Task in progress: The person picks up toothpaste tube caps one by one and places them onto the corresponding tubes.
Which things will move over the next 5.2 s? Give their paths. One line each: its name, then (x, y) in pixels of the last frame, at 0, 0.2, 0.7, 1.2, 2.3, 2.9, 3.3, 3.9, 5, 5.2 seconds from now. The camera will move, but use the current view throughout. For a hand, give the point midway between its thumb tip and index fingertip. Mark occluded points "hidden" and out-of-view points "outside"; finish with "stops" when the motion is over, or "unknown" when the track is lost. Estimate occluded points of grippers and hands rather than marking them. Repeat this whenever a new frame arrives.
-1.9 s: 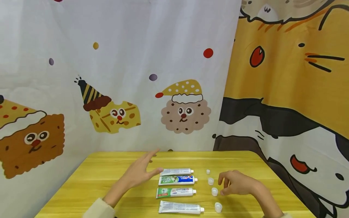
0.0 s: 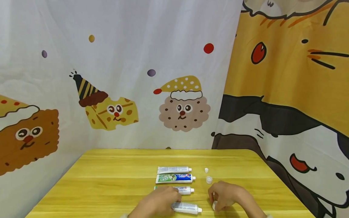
silver-white toothpaste tube: (179, 207) (179, 207) (180, 201) (179, 196) stops
white toothpaste cap: (215, 206) (215, 202) (213, 188) (207, 178) (195, 183) stops
left hand: (175, 211) (176, 211) (176, 208) (179, 202) (184, 197) stops
right hand: (216, 209) (216, 205) (213, 192) (206, 181) (195, 184) (193, 186) (193, 186) (193, 186) (194, 188) (194, 189)

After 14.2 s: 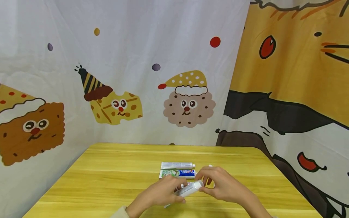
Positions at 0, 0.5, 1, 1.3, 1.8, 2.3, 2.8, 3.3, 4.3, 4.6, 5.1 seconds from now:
silver-white toothpaste tube: (183, 192) (183, 192) (183, 192) (183, 192) (183, 192) (183, 192) (183, 191) (183, 192) (182, 196) (181, 200) (182, 204)
white toothpaste cap: (198, 184) (199, 184) (199, 184) (199, 184) (199, 184) (198, 184) (198, 183) (197, 183) (201, 193) (200, 201) (201, 204)
left hand: (188, 198) (188, 197) (188, 197) (188, 197) (188, 197) (188, 197) (188, 197) (187, 198) (185, 204) (185, 206) (184, 210)
right hand: (197, 188) (197, 188) (197, 188) (197, 189) (197, 188) (197, 188) (195, 187) (197, 188) (204, 176) stops

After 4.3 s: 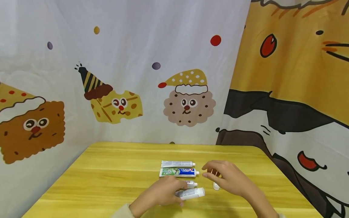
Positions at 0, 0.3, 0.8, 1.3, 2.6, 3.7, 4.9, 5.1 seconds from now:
silver-white toothpaste tube: (182, 195) (181, 198) (182, 202) (182, 202) (178, 203) stops
green and white toothpaste tube: (189, 185) (189, 185) (189, 185) (189, 185) (182, 186) (184, 184) (183, 171) (183, 172)
white toothpaste cap: (201, 192) (200, 199) (201, 203) stops
white toothpaste cap: (216, 187) (216, 187) (216, 187) (216, 187) (217, 187) (217, 183) (204, 158) (202, 158)
left hand: (185, 202) (185, 204) (184, 208) (183, 209) (183, 186) (182, 187) (186, 173) (186, 175)
right hand: (204, 175) (205, 174) (206, 174) (205, 175) (213, 183) (217, 186) (201, 160) (199, 160)

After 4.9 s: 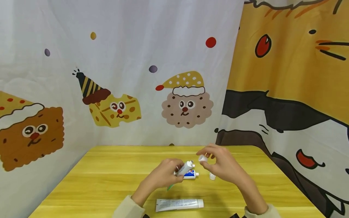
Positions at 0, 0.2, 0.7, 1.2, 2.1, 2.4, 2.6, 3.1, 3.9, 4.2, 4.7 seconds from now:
white toothpaste cap: (202, 159) (200, 159) (195, 164) (193, 166) stops
right hand: (200, 161) (197, 161) (195, 165) (193, 169) stops

